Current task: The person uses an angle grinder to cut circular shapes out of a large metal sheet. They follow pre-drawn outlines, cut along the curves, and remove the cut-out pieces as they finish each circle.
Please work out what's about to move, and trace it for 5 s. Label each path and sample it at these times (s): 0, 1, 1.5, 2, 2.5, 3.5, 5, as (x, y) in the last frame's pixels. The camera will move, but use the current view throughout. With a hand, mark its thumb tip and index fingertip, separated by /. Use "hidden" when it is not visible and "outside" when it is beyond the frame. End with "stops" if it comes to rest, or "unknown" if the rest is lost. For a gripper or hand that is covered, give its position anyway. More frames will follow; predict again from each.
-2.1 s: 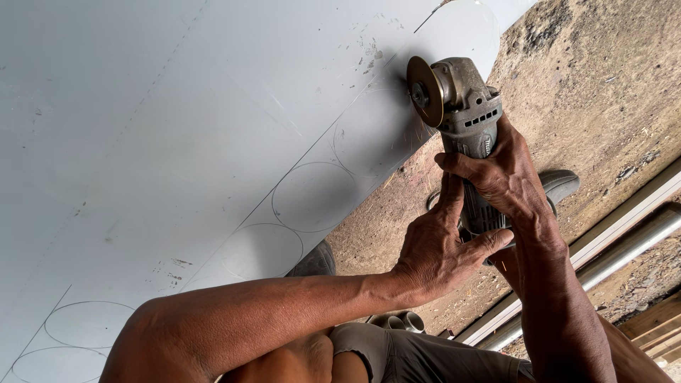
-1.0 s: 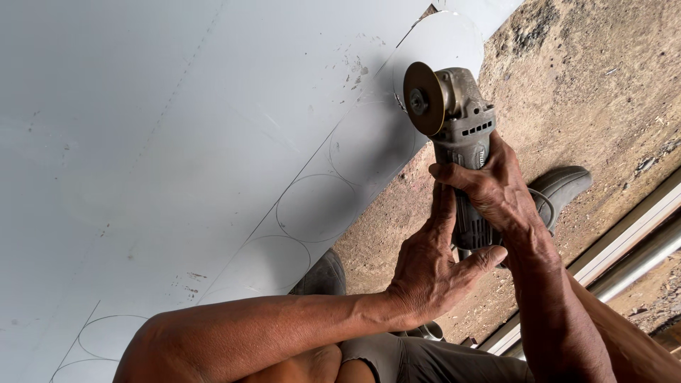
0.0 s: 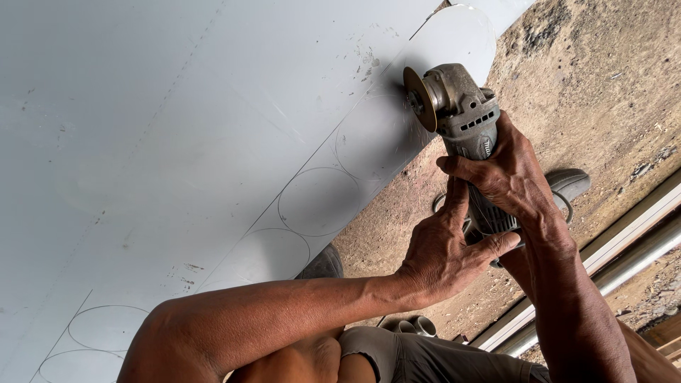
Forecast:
gray corded angle grinder: (467, 136) (467, 134) (467, 125) (465, 137) (479, 146) (453, 137) (456, 129)
left hand: (514, 244)/(468, 172) (512, 242)/(469, 176) (519, 235)/(469, 158) (495, 253)/(445, 172) (498, 262)/(451, 178) (491, 247)/(433, 168) (489, 243)/(433, 170)
right hand: (442, 170)/(472, 115) (438, 166)/(463, 106) (443, 159)/(467, 104) (435, 169)/(457, 129) (450, 170)/(471, 141) (424, 165)/(448, 130) (422, 157)/(452, 115)

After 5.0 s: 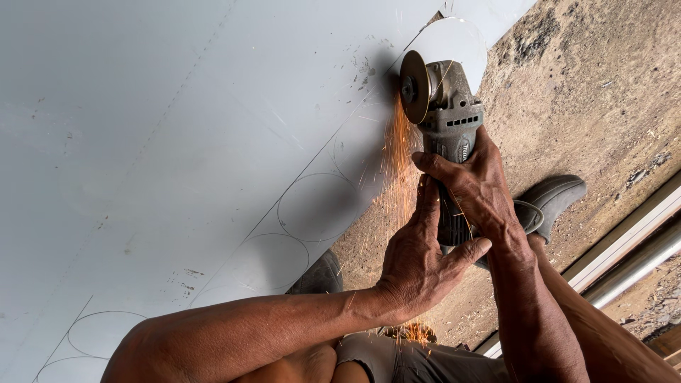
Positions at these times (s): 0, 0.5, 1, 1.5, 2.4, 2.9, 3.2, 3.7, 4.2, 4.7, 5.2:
gray corded angle grinder: (450, 136) (477, 144) (471, 138) (465, 136) (469, 139) (456, 144) (458, 145) (455, 134) (456, 134) (480, 134) (469, 137)
left hand: (485, 248)/(429, 176) (507, 266)/(451, 184) (518, 250)/(466, 169) (520, 247)/(468, 169) (523, 249)/(468, 171) (497, 255)/(439, 175) (493, 254)/(440, 177) (496, 246)/(437, 168) (493, 250)/(437, 171) (514, 262)/(458, 174) (515, 248)/(460, 171)
right hand: (417, 164)/(447, 123) (445, 175)/(470, 139) (445, 173)/(469, 116) (444, 171)/(468, 111) (447, 169)/(469, 116) (429, 173)/(449, 134) (430, 173)/(452, 132) (426, 164)/(450, 124) (426, 164)/(449, 124) (447, 167)/(474, 125) (442, 172)/(469, 117)

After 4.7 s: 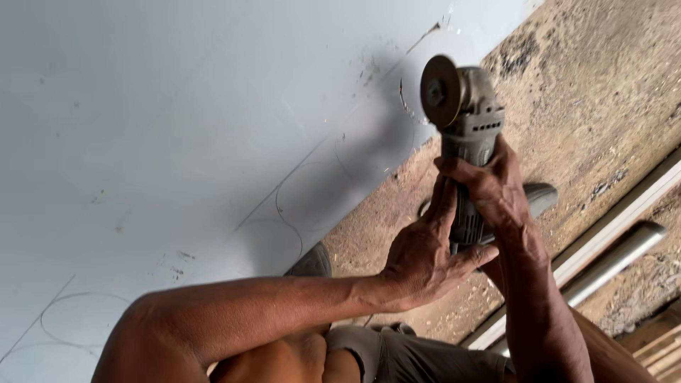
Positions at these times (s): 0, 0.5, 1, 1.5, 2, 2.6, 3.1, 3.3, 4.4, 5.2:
gray corded angle grinder: (468, 138) (457, 143) (453, 137) (453, 136) (604, 107) (604, 112) outside outside outside outside
left hand: (496, 255)/(447, 175) (496, 245)/(447, 174) (495, 239)/(450, 170) (497, 238)/(448, 168) (607, 317)/(558, 197) (503, 302)/(484, 206) (564, 219)/(519, 151) (571, 186)/(512, 139) outside outside
right hand: (437, 168)/(461, 132) (431, 174)/(456, 125) (430, 169)/(454, 115) (430, 169)/(450, 118) (560, 155)/(567, 108) (600, 93)/(571, 79) outside outside outside outside

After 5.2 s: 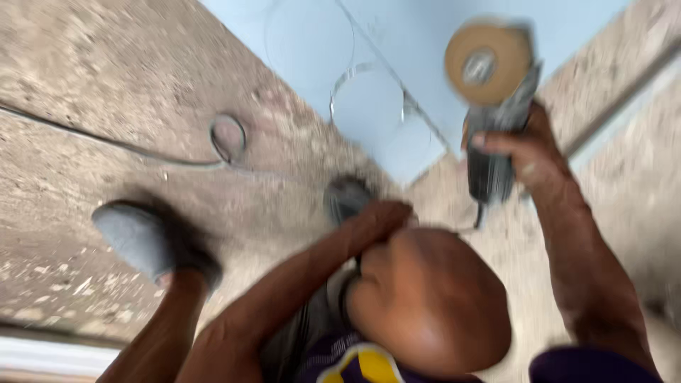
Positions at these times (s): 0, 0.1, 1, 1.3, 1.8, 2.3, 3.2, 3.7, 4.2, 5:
gray corded angle grinder: (496, 112) (485, 104) (470, 73) (468, 72) (465, 71) (465, 70) (462, 68) (462, 65) stops
left hand: (414, 225)/(420, 193) (430, 224)/(433, 186) (522, 152)/(469, 97) (522, 143)/(473, 101) (522, 138)/(469, 106) (527, 138)/(471, 100) (531, 138)/(472, 99) (541, 143)/(476, 105) (544, 136)/(480, 97) (546, 131)/(481, 91)
right hand: (478, 147)/(475, 125) (466, 119)/(470, 75) (461, 111)/(460, 51) (464, 108)/(467, 51) (463, 109)/(462, 52) (462, 109)/(462, 52) (459, 108)/(458, 53) (457, 106)/(456, 47) (459, 105)/(456, 45) (460, 103)/(459, 39)

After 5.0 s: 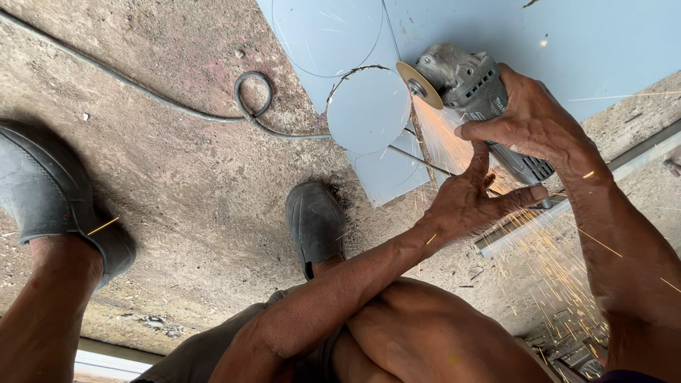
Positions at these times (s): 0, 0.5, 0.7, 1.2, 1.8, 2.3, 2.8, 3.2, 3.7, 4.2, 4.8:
gray corded angle grinder: (479, 98) (478, 92) (477, 89) (479, 84) (480, 82) (479, 76) (482, 77) (485, 77) (481, 74) (481, 70) (480, 66)
left hand: (546, 198)/(484, 135) (546, 190)/(482, 129) (546, 188)/(481, 129) (554, 183)/(488, 124) (560, 180)/(490, 122) (555, 175)/(488, 115) (567, 172)/(492, 114) (571, 171)/(491, 115) (569, 168)/(496, 111) (569, 161)/(497, 105) (569, 158)/(498, 99)
right hand: (463, 140)/(479, 74) (466, 135)/(483, 63) (466, 133)/(487, 60) (468, 132)/(482, 56) (469, 129)/(478, 58) (466, 126)/(478, 53) (473, 126)/(486, 54) (475, 124)/(484, 48) (474, 123)/(485, 50) (471, 120)/(481, 41) (474, 116)/(482, 40)

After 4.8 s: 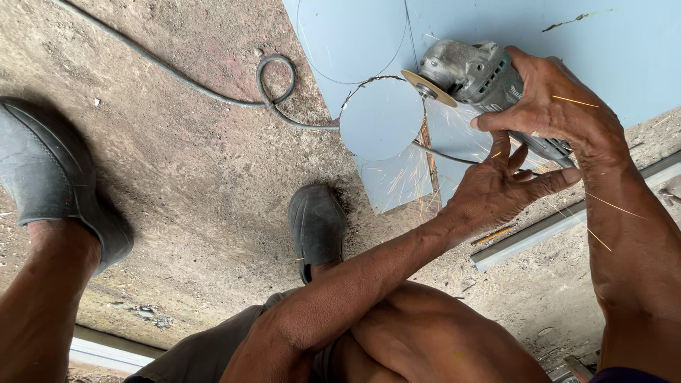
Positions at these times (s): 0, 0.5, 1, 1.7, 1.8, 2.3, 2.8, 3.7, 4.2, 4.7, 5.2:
gray corded angle grinder: (494, 85) (496, 88) (494, 86) (492, 82) (493, 80) (493, 76) stops
left hand: (575, 184)/(507, 119) (583, 184)/(502, 122) (582, 184)/(508, 118) (579, 179)/(504, 117) (582, 180)/(505, 120) (589, 173)/(508, 111) (588, 174)/(514, 113) (584, 175)/(513, 109) (592, 172)/(520, 110) (593, 174)/(511, 106) (596, 177)/(508, 109)
right hand: (483, 134)/(497, 60) (488, 132)/(506, 64) (484, 135)/(497, 62) (486, 125)/(501, 65) (486, 123)/(505, 63) (483, 121)/(502, 63) (490, 123)/(503, 60) (488, 120)/(501, 53) (493, 117)/(511, 50) (492, 120)/(508, 52) (488, 123)/(508, 62)

